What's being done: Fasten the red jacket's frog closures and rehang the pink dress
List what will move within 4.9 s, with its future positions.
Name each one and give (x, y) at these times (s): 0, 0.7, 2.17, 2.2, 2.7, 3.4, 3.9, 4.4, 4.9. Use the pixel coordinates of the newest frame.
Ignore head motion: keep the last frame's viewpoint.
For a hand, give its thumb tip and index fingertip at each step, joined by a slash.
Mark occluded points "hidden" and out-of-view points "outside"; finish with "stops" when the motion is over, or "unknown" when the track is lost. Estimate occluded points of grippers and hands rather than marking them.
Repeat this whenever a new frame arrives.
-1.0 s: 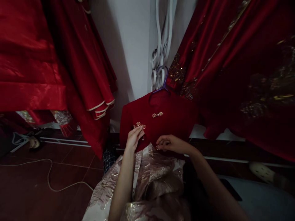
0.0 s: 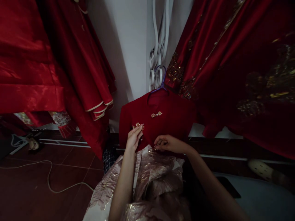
red jacket with frog closures: (157, 120) (156, 121) (162, 122) (162, 122) (163, 121) (165, 113) (170, 105) (130, 136) (136, 135)
pink brocade dress: (147, 183) (147, 183) (147, 183) (147, 183) (147, 183) (147, 183) (147, 183) (152, 166) (153, 165)
left hand: (142, 128)/(142, 125) (147, 125)/(148, 127) (161, 117)/(160, 116) (161, 117)/(160, 116) (160, 117)/(159, 115) (146, 112)/(146, 104) (127, 107)/(128, 101) (136, 128)/(135, 128) (138, 109)/(138, 106)
right hand: (157, 149)/(156, 146) (160, 152)/(158, 149) (167, 153)/(164, 150) (167, 153)/(164, 150) (167, 145)/(163, 144) (158, 104)/(173, 102) (187, 101)/(187, 105) (194, 104)/(193, 110) (195, 103)/(191, 101)

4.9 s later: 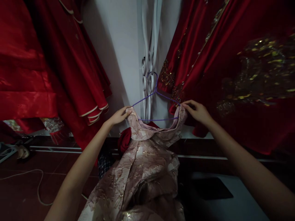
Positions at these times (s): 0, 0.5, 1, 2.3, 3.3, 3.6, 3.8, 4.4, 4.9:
red jacket with frog closures: (124, 139) (124, 139) (124, 139) (124, 139) (124, 139) (124, 139) (126, 136) (138, 120) (132, 123)
pink brocade dress: (145, 169) (143, 174) (144, 178) (144, 175) (143, 173) (144, 173) (143, 171) (144, 176) (145, 177)
left hand: (131, 113)/(131, 110) (123, 126)/(120, 131) (158, 131)/(157, 132) (130, 114)/(132, 116) (133, 108)/(131, 112) (123, 113)/(126, 116) (127, 133)/(126, 131) (128, 102)/(124, 101) (146, 94)/(143, 99)

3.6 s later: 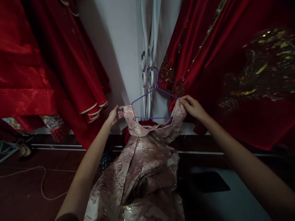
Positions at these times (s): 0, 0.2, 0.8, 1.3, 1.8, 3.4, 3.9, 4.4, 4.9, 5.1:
red jacket with frog closures: (126, 134) (126, 133) (137, 117) (132, 120) (126, 121) (152, 113) (149, 114) (149, 117) (148, 119) (148, 120)
pink brocade dress: (144, 168) (144, 166) (145, 170) (146, 170) (139, 183) stops
left hand: (124, 110)/(126, 113) (127, 129)/(126, 128) (128, 99)/(124, 98) (146, 90)/(143, 95) (139, 100)/(139, 102) (140, 109)/(140, 104) (138, 108)/(136, 108) (145, 118)/(147, 119) (149, 123)/(148, 123) (150, 125)/(150, 125)
right hand: (180, 101)/(179, 102) (179, 101)/(178, 103) (183, 101)/(184, 102) (180, 100)/(182, 106) (153, 114)/(153, 112) (186, 101)/(184, 104) (156, 119)/(160, 113) (154, 124)/(156, 121) (153, 124)/(152, 120) (152, 123)/(152, 119)

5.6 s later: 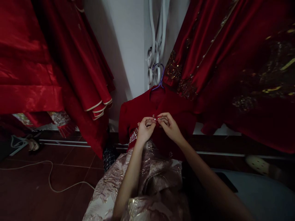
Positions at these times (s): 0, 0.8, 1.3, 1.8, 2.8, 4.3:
left hand: (156, 123)/(154, 121) (157, 123)/(154, 120) (158, 122)/(157, 121) (158, 123)/(159, 122) (155, 136)/(155, 132) (143, 130)/(142, 126)
right hand: (158, 121)/(159, 118) (159, 120)/(157, 116) (161, 120)/(156, 114) (159, 121)/(156, 116) (166, 136)/(164, 131) (148, 129)/(148, 125)

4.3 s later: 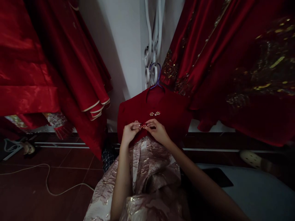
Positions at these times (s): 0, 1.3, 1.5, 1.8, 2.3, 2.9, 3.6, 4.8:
left hand: (141, 129)/(141, 125) (136, 131)/(137, 128) (138, 142)/(140, 135) (142, 142)/(141, 135) (137, 137)/(130, 127) (135, 135)/(134, 131) (136, 143)/(135, 138) (145, 139)/(143, 140)
right hand: (146, 128)/(147, 124) (155, 127)/(153, 126) (158, 132)/(155, 131) (155, 136)/(152, 134) (155, 139)/(153, 137) (151, 142)/(153, 138) (156, 139)/(156, 134) (147, 136)/(147, 135)

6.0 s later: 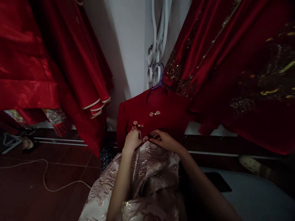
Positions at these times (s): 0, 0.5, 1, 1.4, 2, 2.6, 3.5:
left hand: (143, 142)/(142, 139) (144, 141)/(142, 139) (144, 142)/(140, 139) (146, 138)/(140, 136) (138, 125)/(139, 125) (139, 125)/(140, 125) (159, 114)/(157, 113)
right hand: (151, 141)/(150, 136) (147, 140)/(147, 137) (146, 140)/(145, 138) (146, 136)/(146, 135) (152, 147)/(150, 144) (153, 147)/(151, 144) (164, 150)/(161, 148)

